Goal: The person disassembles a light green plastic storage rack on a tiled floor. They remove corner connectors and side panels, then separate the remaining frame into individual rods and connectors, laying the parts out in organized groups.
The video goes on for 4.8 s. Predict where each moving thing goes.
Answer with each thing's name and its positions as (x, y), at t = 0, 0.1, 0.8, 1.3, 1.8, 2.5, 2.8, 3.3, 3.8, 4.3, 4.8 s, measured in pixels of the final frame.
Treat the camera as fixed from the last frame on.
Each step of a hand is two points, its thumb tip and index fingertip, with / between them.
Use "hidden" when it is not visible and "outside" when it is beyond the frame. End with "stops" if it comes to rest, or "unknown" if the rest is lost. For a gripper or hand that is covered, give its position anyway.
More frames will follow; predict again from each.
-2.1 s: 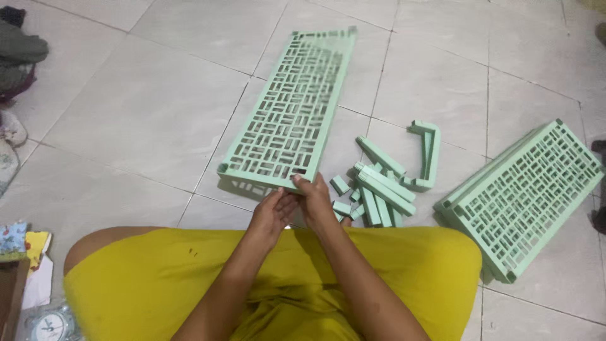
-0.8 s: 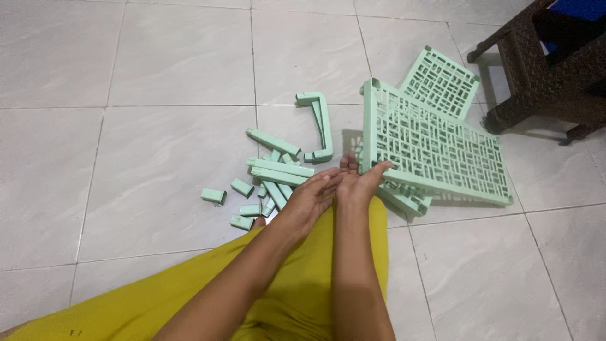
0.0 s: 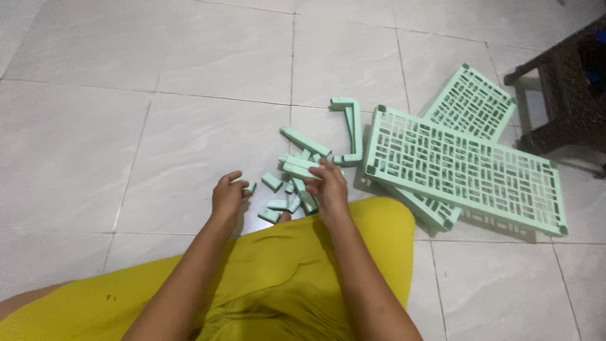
short green square connector: (249, 188) (249, 188) (233, 176) (217, 169) (226, 157) (232, 155) (232, 152) (238, 126) (246, 126) stops
short green square connector: (272, 181) (272, 181) (272, 181) (272, 181) (272, 181) (267, 153) (265, 142) (261, 124) stops
left hand: (243, 182)/(242, 173) (235, 187)/(231, 179) (236, 176)/(229, 176) (223, 172)/(210, 159) (228, 164)/(224, 151) (232, 159)/(231, 146) (232, 156)/(231, 143) (236, 128)/(236, 115) (243, 129)/(242, 114) (242, 150)/(246, 142) (262, 218)/(268, 205)
right hand: (320, 169)/(320, 161) (295, 171)/(294, 165) (263, 190)/(265, 187) (246, 187)/(248, 188) (283, 131)/(284, 125) (265, 161)/(270, 156) (269, 168)/(272, 165) (265, 127)/(266, 118) (264, 130)/(263, 120) (267, 141)/(265, 129) (275, 195)/(272, 186)

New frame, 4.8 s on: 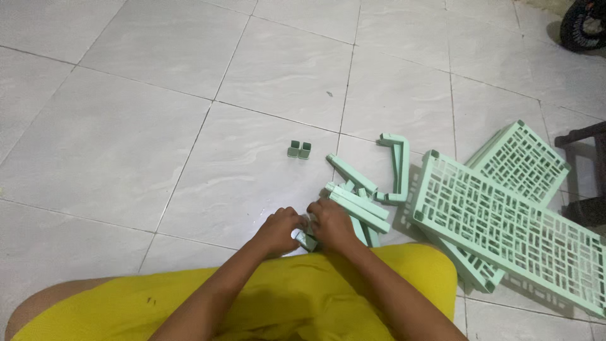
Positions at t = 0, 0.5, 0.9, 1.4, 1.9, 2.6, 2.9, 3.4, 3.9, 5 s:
short green square connector: (294, 149) (294, 149) (294, 149) (294, 149) (294, 149) (282, 131) stops
short green square connector: (305, 150) (305, 150) (305, 150) (305, 150) (305, 150) (292, 133) stops
short green square connector: (304, 239) (301, 245) (279, 205) (292, 158) (293, 149) (281, 137) (284, 142) stops
short green square connector: (312, 225) (310, 231) (310, 205) (311, 162) (304, 151) (293, 140) (295, 145) stops
green plastic rod: (352, 174) (352, 174) (352, 174) (352, 174) (352, 174) (352, 174) (352, 174) (339, 166) (333, 164) (309, 153)
left hand: (296, 244)/(303, 231) (294, 248)/(298, 235) (280, 209)/(278, 194) (292, 168)/(293, 152) (290, 162)/(290, 144) (278, 152)/(276, 129) (273, 150)/(270, 130) (316, 166)/(325, 156) (313, 172)/(317, 164) (312, 180)/(315, 169)
right hand: (313, 222)/(311, 213) (314, 236)/(314, 226) (308, 213)/(311, 197) (310, 170)/(315, 160) (307, 163)/(307, 154) (295, 155)/(297, 141) (312, 154)/(316, 142) (352, 183)/(355, 178) (355, 166)/(344, 158) (370, 178)/(367, 171)

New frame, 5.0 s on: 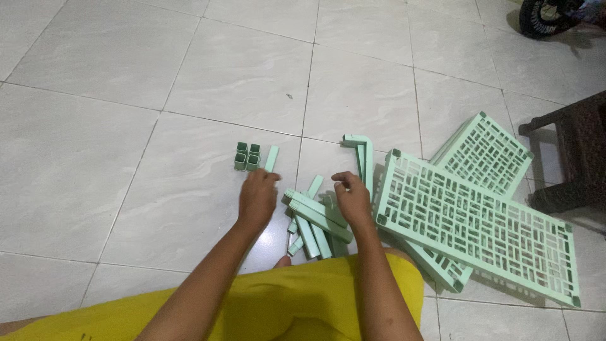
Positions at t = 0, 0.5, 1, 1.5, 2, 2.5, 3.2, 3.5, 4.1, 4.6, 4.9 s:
green plastic rod: (270, 163) (272, 164) (272, 164) (272, 164) (269, 164) (253, 157) (246, 161) (246, 162) (241, 161) stops
green plastic rod: (313, 206) (327, 212) (305, 161) (283, 169) (280, 167) (263, 161) (252, 158) stops
green plastic rod: (320, 221) (320, 221) (320, 221) (332, 223) (333, 221) (332, 199) (281, 159) (267, 157) (261, 161) stops
left hand: (276, 191)/(279, 179) (291, 203)/(296, 201) (275, 184)/(275, 173) (276, 197)/(269, 187) (275, 197)/(267, 185) (260, 190)/(251, 178) (237, 187)/(231, 178) (239, 191)/(234, 181) (259, 192)/(262, 179) (294, 212)/(301, 209) (293, 211)/(303, 205)
right hand: (338, 184)/(335, 177) (362, 182)/(355, 174) (364, 187)/(363, 178) (303, 210)/(306, 198) (308, 214)/(307, 200) (310, 206)/(307, 201) (275, 192)/(271, 187) (267, 192)/(265, 188) (295, 173)/(293, 164) (326, 192)/(326, 186) (327, 195)/(325, 189)

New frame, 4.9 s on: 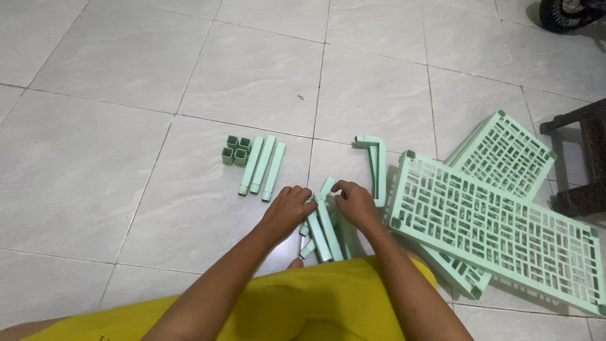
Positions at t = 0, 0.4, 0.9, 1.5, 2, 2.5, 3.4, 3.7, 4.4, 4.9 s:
green plastic rod: (317, 234) (319, 234) (309, 187) (285, 164) (278, 162) stops
green plastic rod: (328, 228) (328, 228) (328, 228) (328, 228) (328, 228) (328, 228) (318, 190) (305, 165) (293, 157) (295, 162)
left hand: (303, 214)/(313, 208) (302, 215)/(310, 210) (288, 202)/(287, 190) (285, 188)/(274, 185) (276, 184)/(269, 179) (305, 191)/(318, 183) (284, 198)/(292, 191) (284, 184)/(286, 183) (282, 180)/(285, 178) (312, 220)/(308, 210)
right hand: (337, 197)/(335, 191) (338, 199)/(336, 192) (342, 197)/(341, 190) (328, 198)/(329, 193) (320, 198)/(324, 193) (334, 186)/(335, 186) (358, 184)/(352, 181) (353, 186)/(348, 184) (348, 187)/(345, 184) (348, 189)/(346, 184)

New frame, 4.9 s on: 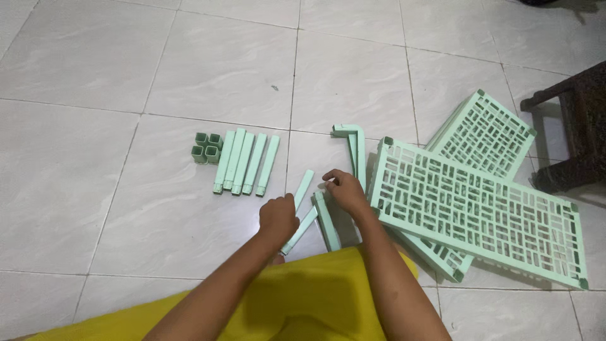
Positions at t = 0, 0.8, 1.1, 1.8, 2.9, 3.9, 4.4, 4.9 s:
green plastic rod: (223, 162) (223, 162) (223, 162) (223, 162) (223, 162) (223, 159) (238, 169) (238, 168)
green plastic rod: (234, 159) (234, 159) (234, 159) (234, 159) (234, 159) (234, 159) (247, 166) (247, 166)
green plastic rod: (242, 164) (242, 164) (242, 164) (242, 164) (242, 164) (242, 164) (255, 168) (256, 168)
green plastic rod: (300, 194) (278, 161) (277, 160) (271, 167) (271, 167) (271, 167) (283, 168) (285, 168)
green plastic rod: (301, 229) (301, 229) (301, 229) (305, 218) (285, 165) (281, 171) (294, 171) (294, 171)
green plastic rod: (326, 222) (326, 222) (326, 222) (331, 223) (309, 162) (289, 168) (301, 167) (301, 169)
left hand: (292, 219)/(288, 209) (273, 188)/(270, 180) (274, 189)/(272, 182) (290, 241)/(286, 233) (286, 190)/(278, 178) (220, 184)/(214, 170) (245, 201)/(233, 173) (246, 168)/(228, 160)
right hand: (327, 184)/(325, 180) (325, 183)/(325, 178) (322, 185)/(325, 179) (322, 196)/(324, 185) (314, 180)/(321, 177) (286, 195)/(295, 175) (301, 202)/(299, 166) (305, 170)/(315, 157)

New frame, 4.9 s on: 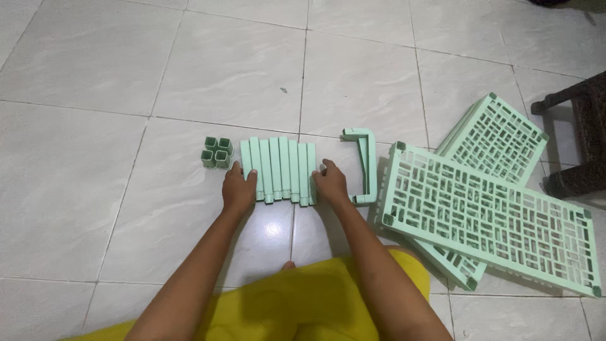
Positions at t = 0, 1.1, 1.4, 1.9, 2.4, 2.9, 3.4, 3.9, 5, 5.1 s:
green plastic rod: (247, 170) (247, 185) (249, 187) (243, 191) (242, 191) (245, 196) (252, 200) (255, 202) (254, 206) (252, 208)
green plastic rod: (257, 169) (257, 182) (258, 183) (252, 186) (252, 186) (257, 190) (263, 192) (266, 194) (264, 199) (261, 200)
green plastic rod: (266, 171) (266, 185) (268, 185) (263, 187) (261, 188) (266, 191) (273, 194) (276, 195) (274, 199) (271, 200)
green plastic rod: (276, 169) (275, 182) (277, 181) (272, 183) (271, 185) (274, 188) (280, 191) (284, 190) (283, 197) (281, 197)
green plastic rod: (285, 168) (283, 181) (286, 180) (281, 182) (279, 183) (282, 187) (287, 189) (293, 190) (304, 173) (304, 173)
green plastic rod: (294, 171) (293, 184) (295, 184) (291, 186) (289, 185) (292, 189) (297, 192) (303, 193) (314, 182) (314, 182)
green plastic rod: (303, 174) (303, 187) (304, 188) (300, 189) (299, 188) (302, 193) (306, 194) (312, 194) (325, 189) (325, 189)
green plastic rod: (312, 173) (311, 185) (314, 186) (309, 187) (308, 186) (312, 191) (316, 192) (321, 188) (338, 189) (338, 189)
left hand: (255, 171)/(237, 162) (255, 187)/(245, 174) (255, 187)/(242, 179) (249, 189)/(242, 181) (250, 191)/(243, 180) (261, 193)/(258, 185) (269, 195)/(267, 188) (267, 198)/(263, 191) stops
right hand: (314, 173)/(325, 160) (314, 186)/(317, 177) (316, 184)/(320, 175) (312, 188)/(313, 180) (308, 187)/(311, 175) (300, 191)/(299, 182) (300, 192)/(302, 186) (314, 193)/(324, 181) (282, 204)/(290, 201) (279, 202)/(286, 195)

